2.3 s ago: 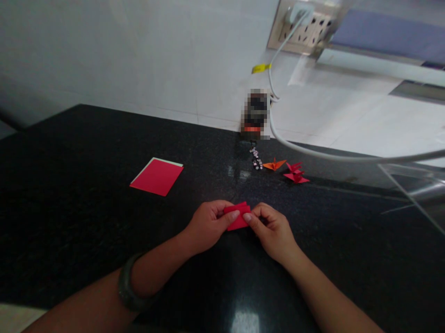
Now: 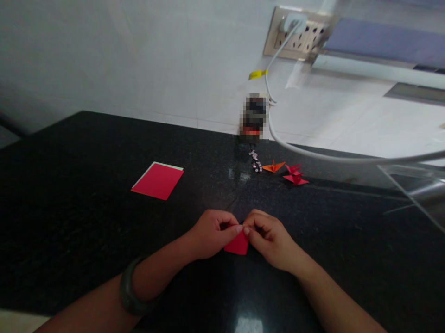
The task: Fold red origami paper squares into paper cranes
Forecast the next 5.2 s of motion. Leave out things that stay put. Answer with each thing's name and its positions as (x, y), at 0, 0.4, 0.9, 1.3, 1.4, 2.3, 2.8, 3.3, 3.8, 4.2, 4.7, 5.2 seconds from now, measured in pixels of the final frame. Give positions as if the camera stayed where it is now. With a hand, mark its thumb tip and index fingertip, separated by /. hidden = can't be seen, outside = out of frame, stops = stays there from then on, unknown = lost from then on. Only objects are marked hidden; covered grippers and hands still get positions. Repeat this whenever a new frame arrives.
folded red origami paper: (237, 242) (238, 236) (244, 245) (243, 238) (241, 233) (239, 237) (241, 236) (249, 228) (251, 227) (244, 232) (238, 227) (238, 226)
left hand: (241, 228)/(239, 235) (239, 222)/(239, 233) (241, 229)/(238, 242) (238, 223)/(236, 236) (237, 221)/(236, 233) (240, 221)/(232, 237) (240, 220)/(227, 239) (246, 216)/(244, 232) (245, 219)/(244, 232) (242, 222)/(244, 216) (236, 219)/(239, 216) (238, 218)/(241, 219)
right hand: (246, 227)/(247, 237) (245, 219)/(246, 231) (245, 222)/(247, 235) (243, 218)/(252, 234) (244, 218)/(246, 232) (241, 227)/(246, 235) (245, 217)/(248, 230) (251, 209)/(252, 222) (254, 208)/(253, 220) (248, 212)/(248, 225) (248, 219)/(242, 219) (250, 213)/(248, 218)

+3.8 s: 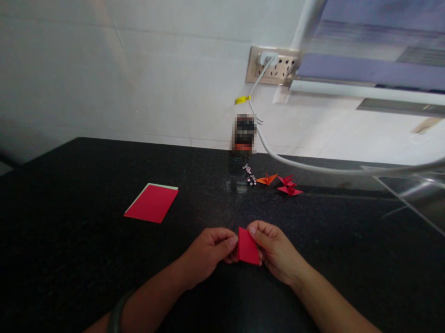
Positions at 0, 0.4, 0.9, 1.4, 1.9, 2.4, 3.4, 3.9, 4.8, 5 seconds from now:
folded red origami paper: (248, 247) (242, 253) (236, 247) (236, 247) (231, 253) (228, 253) (225, 255) (226, 259) (227, 256) (228, 253)
left hand: (242, 239)/(242, 253) (239, 242)/(241, 235) (233, 239)/(236, 235) (235, 238)/(238, 238) (233, 238)/(237, 239) (231, 237)/(235, 237) (232, 234)/(235, 242) (235, 242)/(232, 244) (232, 236)/(233, 243) (232, 238)/(231, 244)
right hand: (250, 226)/(251, 239) (244, 231)/(246, 245) (246, 238)/(239, 238) (247, 231)/(246, 237) (250, 241)/(236, 237) (253, 251)/(233, 244) (248, 257)/(231, 250) (248, 258)/(229, 251) (248, 256)/(230, 250) (246, 255)/(234, 252)

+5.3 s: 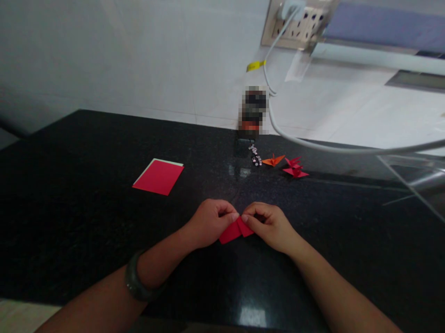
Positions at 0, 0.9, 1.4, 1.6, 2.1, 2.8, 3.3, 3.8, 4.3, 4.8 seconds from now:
folded red origami paper: (236, 229) (238, 232) (234, 216) (236, 218) (251, 202) (244, 215) (244, 216) (243, 218) stops
left hand: (237, 216)/(237, 222) (241, 217)/(240, 221) (233, 203)/(232, 208) (237, 204)/(236, 209) (230, 196)/(229, 202) (236, 222)/(236, 219) (235, 220)/(238, 214) (234, 222)/(239, 212) stops
right hand: (245, 217)/(244, 224) (246, 220)/(247, 225) (258, 207)/(256, 207) (244, 211)/(247, 214) (257, 209)/(251, 210) (253, 206)/(253, 203) (252, 210)/(254, 206) (251, 209)/(245, 209) (256, 220)/(246, 213) (255, 225)/(247, 218)

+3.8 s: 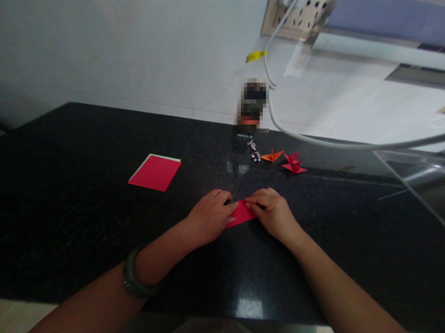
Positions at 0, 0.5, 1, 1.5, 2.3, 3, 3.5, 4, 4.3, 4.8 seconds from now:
right hand: (249, 204)/(243, 204) (254, 215)/(244, 209) (253, 220)/(245, 213) (254, 219)/(246, 214) (253, 224)/(246, 219) stops

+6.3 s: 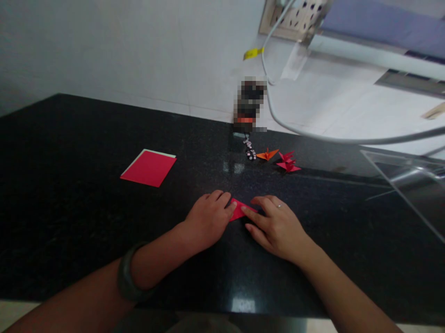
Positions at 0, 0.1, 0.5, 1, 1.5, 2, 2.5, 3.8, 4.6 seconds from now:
folded red origami paper: (238, 210) (238, 209) (239, 210) (234, 207) (235, 206) (236, 206) (240, 207) (238, 202) (236, 201)
left hand: (231, 213)/(235, 206) (232, 214)/(235, 207) (231, 212)/(235, 207) (234, 218)/(239, 214) (236, 216)/(239, 214) (232, 216)/(241, 213) (235, 215)/(239, 210) (232, 210)/(231, 211) (232, 195)/(229, 194)
right hand: (251, 225)/(244, 209) (245, 230)/(240, 213) (253, 218)/(244, 209) (243, 216)/(236, 203) (239, 214)/(235, 195) (248, 227)/(245, 205) (247, 212)/(252, 211) (248, 206)/(250, 210) (248, 197)/(249, 190)

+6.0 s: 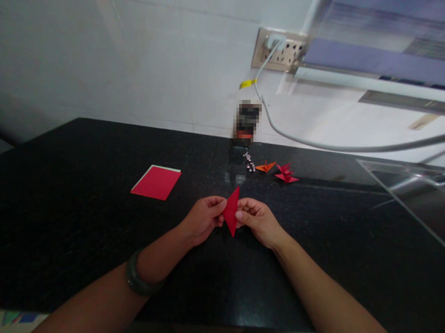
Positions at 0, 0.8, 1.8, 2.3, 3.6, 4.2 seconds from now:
left hand: (231, 201)/(229, 207) (231, 202)/(229, 206) (237, 207)/(237, 211) (233, 203)/(231, 213) (238, 220)/(232, 226) (240, 218)/(233, 223)
right hand: (236, 214)/(233, 209) (236, 215)/(233, 210) (241, 214)/(237, 212) (240, 208)/(240, 209) (234, 211)/(236, 211) (240, 204)/(241, 213)

